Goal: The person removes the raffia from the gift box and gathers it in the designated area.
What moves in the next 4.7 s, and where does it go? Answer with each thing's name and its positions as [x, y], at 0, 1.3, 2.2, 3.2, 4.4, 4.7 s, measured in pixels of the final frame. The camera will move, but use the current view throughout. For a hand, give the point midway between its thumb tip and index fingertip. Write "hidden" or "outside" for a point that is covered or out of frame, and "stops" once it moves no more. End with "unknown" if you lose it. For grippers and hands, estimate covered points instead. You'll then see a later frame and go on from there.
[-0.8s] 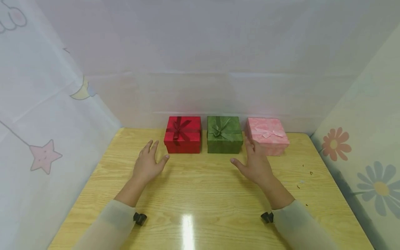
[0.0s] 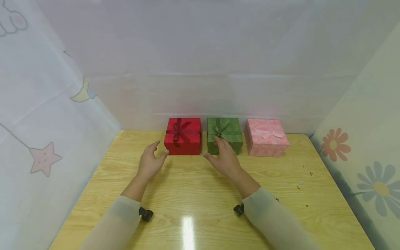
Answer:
red gift box lid with ribbon: [183, 131] [183, 130] [183, 135] [183, 142] [185, 156] [186, 161]
red gift box base: [183, 148] [183, 148] [183, 153] [184, 162] [185, 178] [187, 182]
left hand: [158, 145] [162, 141] [161, 146] [161, 156] [162, 173] [163, 177]
right hand: [204, 144] [192, 140] [192, 143] [194, 153] [198, 169] [199, 173]

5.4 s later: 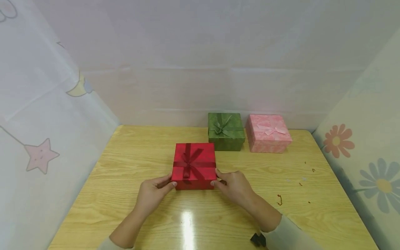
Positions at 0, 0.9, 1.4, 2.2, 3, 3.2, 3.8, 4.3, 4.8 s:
red gift box lid with ribbon: [194, 162] [208, 160] [214, 159] [215, 158] [216, 152] [214, 150] [211, 149] [210, 147] [208, 152]
red gift box base: [194, 184] [209, 182] [216, 180] [216, 180] [220, 174] stops
left hand: [170, 179] [184, 176] [191, 175] [191, 174] [190, 167] [188, 166] [183, 161] [183, 160] [181, 158]
right hand: [208, 176] [222, 175] [228, 175] [229, 174] [231, 167] [230, 165] [227, 160] stops

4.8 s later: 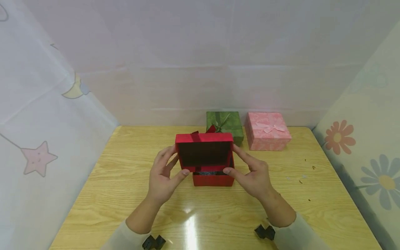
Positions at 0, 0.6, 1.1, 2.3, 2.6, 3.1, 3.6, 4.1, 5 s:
red gift box lid with ribbon: [204, 151] [197, 156] [189, 156] [166, 157] [161, 157] [154, 157] [150, 155] [151, 155] [155, 154]
left hand: [178, 158] [170, 159] [163, 164] [142, 166] [136, 167] [130, 168] [128, 165] [130, 162] [135, 160]
right hand: [223, 159] [215, 163] [206, 167] [181, 165] [175, 164] [167, 164] [162, 162] [164, 161] [168, 160]

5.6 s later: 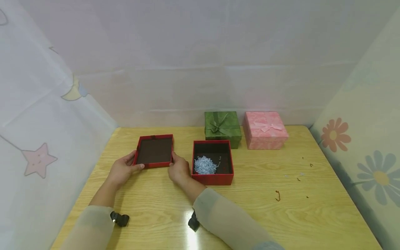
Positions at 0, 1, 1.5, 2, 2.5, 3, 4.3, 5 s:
left hand: [135, 158] [131, 155] [132, 154] [141, 151] [154, 152] [167, 154] [190, 162] [190, 163]
right hand: [167, 157] [165, 156] [161, 154] [165, 151] [179, 149] [191, 151] [193, 163] [194, 166]

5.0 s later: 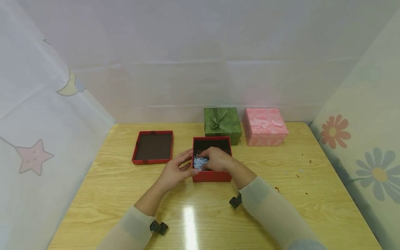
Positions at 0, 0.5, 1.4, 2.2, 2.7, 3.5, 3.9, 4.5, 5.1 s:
light blue raffia clump: [201, 162] [202, 160] [210, 154] [229, 148] [244, 148] [268, 154] [279, 158] [291, 164] [294, 166]
right hand: [194, 163] [197, 157] [208, 148] [230, 141] [244, 144] [269, 148] [280, 153] [292, 159] [294, 162]

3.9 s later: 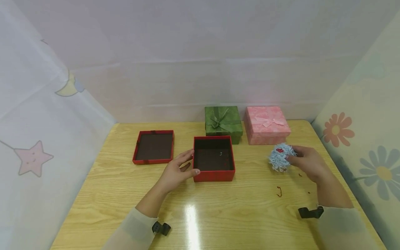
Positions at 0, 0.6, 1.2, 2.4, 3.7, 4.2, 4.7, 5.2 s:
light blue raffia clump: [281, 157] [294, 163] stops
right hand: [282, 152] [294, 158] [297, 161] [288, 148] [241, 153] [227, 159] stops

